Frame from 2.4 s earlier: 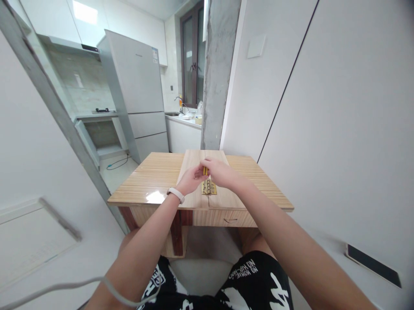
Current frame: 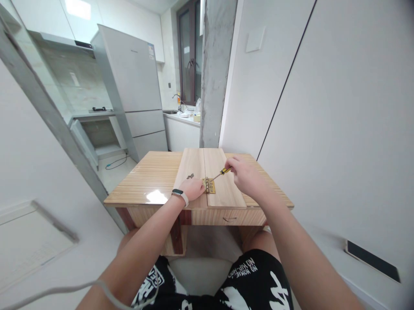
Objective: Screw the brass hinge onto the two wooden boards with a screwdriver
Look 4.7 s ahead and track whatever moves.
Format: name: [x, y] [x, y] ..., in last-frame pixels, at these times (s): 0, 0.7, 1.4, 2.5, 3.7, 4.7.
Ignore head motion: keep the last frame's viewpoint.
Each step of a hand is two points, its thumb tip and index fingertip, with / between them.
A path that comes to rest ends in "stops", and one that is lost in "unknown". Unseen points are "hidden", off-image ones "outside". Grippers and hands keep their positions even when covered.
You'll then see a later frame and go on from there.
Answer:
yellow and black screwdriver: [223, 172] [235, 190] [227, 187] [216, 172] [209, 172] [213, 173]
left hand: [204, 185]/[201, 190] [185, 172]/[184, 175] [188, 176]/[189, 176] [215, 181]/[219, 172] [213, 176]/[215, 175] [214, 178]/[218, 170]
right hand: [237, 173]/[226, 171] [247, 193]/[241, 193] [238, 191]/[232, 190] [214, 173]/[212, 170] [199, 156]/[205, 165] [215, 169]/[211, 172]

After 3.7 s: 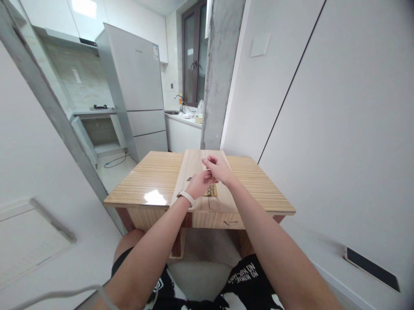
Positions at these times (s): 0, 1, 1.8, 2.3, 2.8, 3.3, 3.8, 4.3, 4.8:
right hand: [203, 159]/[209, 167] [219, 172]/[215, 175] [216, 173]/[218, 174] [218, 175]/[214, 173] [213, 170]/[220, 173] [220, 176]/[214, 175] [213, 172]/[216, 173] [215, 176]/[213, 170] [218, 175]/[216, 173]

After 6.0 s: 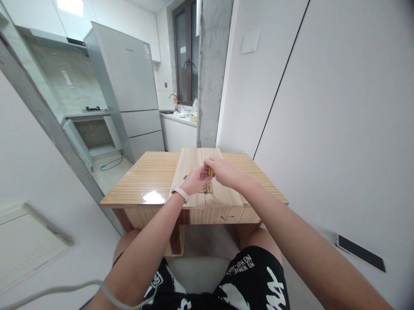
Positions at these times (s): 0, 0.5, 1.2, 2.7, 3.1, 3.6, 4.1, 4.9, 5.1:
yellow and black screwdriver: [211, 173] [211, 172] [212, 172] [210, 173] [210, 176] [213, 174] [233, 177] [223, 186] [220, 187]
light wooden board: [213, 154] [213, 154] [213, 154] [213, 154] [213, 154] [213, 154] [213, 154] [213, 154] [216, 169]
left hand: [214, 178]/[213, 174] [213, 179]/[211, 175] [214, 179]/[210, 176] [213, 178]/[212, 175] [214, 184]/[212, 176] [212, 190]/[211, 190] [194, 177]/[194, 177] [180, 179]/[178, 176] [177, 185]/[175, 181]
right hand: [214, 171]/[207, 172] [209, 169]/[211, 169] [207, 167]/[215, 166] [212, 174]/[207, 172] [212, 176]/[209, 172] [218, 171]/[212, 174] [242, 179]/[236, 178] [223, 189]/[226, 189] [229, 180]/[229, 180]

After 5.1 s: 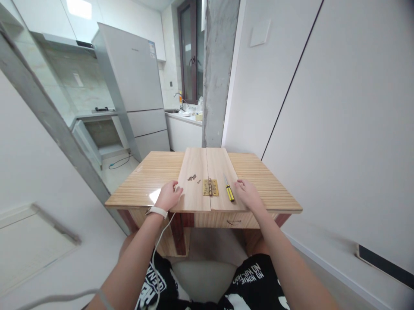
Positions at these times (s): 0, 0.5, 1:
yellow and black screwdriver: [229, 191] [229, 191] [189, 187]
light wooden board: [195, 175] [188, 174] [158, 172]
light wooden board: [223, 174] [216, 174] [184, 172]
brass hinge: [211, 188] [211, 188] [169, 183]
small dark screw: [199, 182] [199, 182] [165, 180]
left hand: [181, 188]/[179, 184] [177, 190]/[175, 186] [147, 187]/[144, 184]
right hand: [236, 184]/[235, 183] [232, 188]/[231, 184] [199, 186]/[197, 185]

